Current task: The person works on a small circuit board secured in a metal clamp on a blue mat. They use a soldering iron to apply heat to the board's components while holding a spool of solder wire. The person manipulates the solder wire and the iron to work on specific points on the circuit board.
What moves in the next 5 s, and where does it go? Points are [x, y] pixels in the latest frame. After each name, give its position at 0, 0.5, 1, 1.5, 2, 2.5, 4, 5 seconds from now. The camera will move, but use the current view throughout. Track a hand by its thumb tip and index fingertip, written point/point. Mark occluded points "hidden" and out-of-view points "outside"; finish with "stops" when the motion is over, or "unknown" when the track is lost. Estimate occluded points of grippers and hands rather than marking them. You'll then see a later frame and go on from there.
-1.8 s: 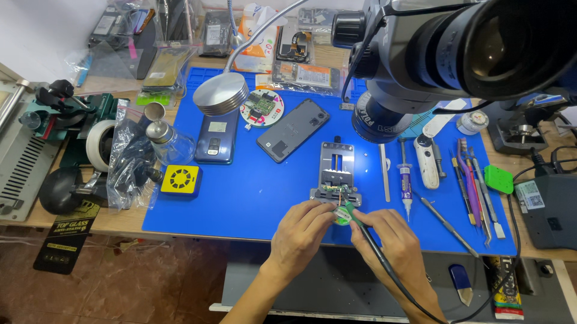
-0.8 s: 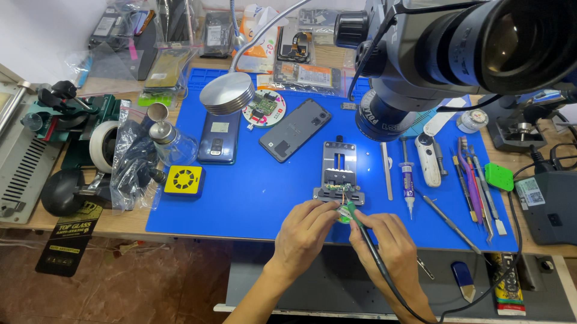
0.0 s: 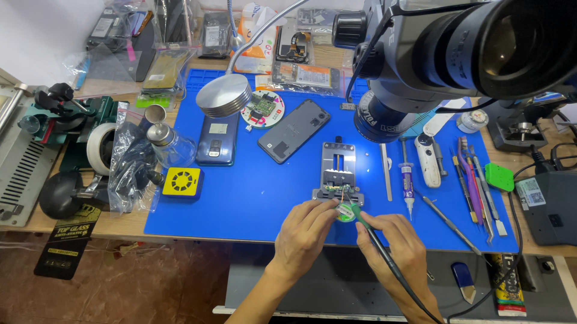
green and black soldering iron: [373, 236] [372, 237] [370, 237] [369, 237] [369, 237] [369, 237] [400, 241] outside
small green wire spool: [345, 212] [346, 211] [345, 211] [345, 212] [345, 211] [345, 211] [338, 204] [335, 205]
right hand: [358, 228]/[363, 217] [356, 228]/[360, 216] [355, 228]/[358, 215] [354, 228]/[359, 215] [353, 228]/[358, 216] [354, 227]/[359, 216] [381, 236]/[389, 225] outside

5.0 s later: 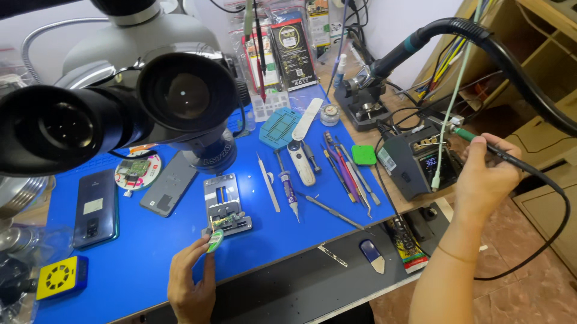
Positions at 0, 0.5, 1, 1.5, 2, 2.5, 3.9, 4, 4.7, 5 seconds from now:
small green wire spool: [215, 240] [221, 241] [233, 243] [238, 261] [252, 230] [240, 222] [313, 180] stops
white tissue: [106, 92] [106, 92] [106, 92] [106, 92] [106, 92] [106, 92] [106, 92] [106, 92] [97, 98] [104, 127]
left hand: [212, 251]/[208, 245] [216, 253]/[212, 245] [228, 255]/[225, 250] [209, 254]/[202, 250] [152, 240]/[149, 231] [157, 244]/[156, 235] [231, 235]/[218, 181] [223, 226]/[210, 180] [113, 131]/[99, 115] [119, 174]/[119, 163]
right hand: [482, 139]/[485, 138] [482, 133]/[482, 135] [370, 216]/[365, 212] [266, 232]/[272, 210] [266, 244]/[271, 212] [238, 226]/[244, 204] [320, 171]/[315, 158] [301, 182]/[295, 172] [227, 247]/[220, 240] [176, 210]/[167, 189]

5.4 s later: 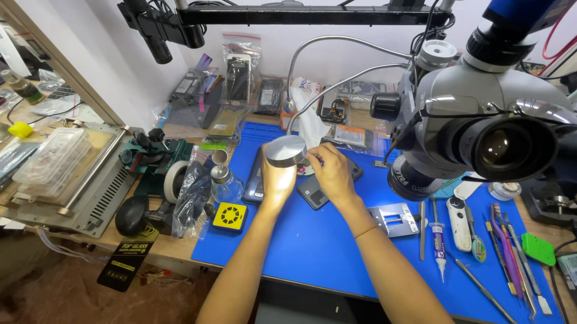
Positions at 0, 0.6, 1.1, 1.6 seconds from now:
left hand: [297, 152]/[292, 147] [311, 137]/[308, 138] [311, 137]/[308, 139] [312, 143]/[304, 139]

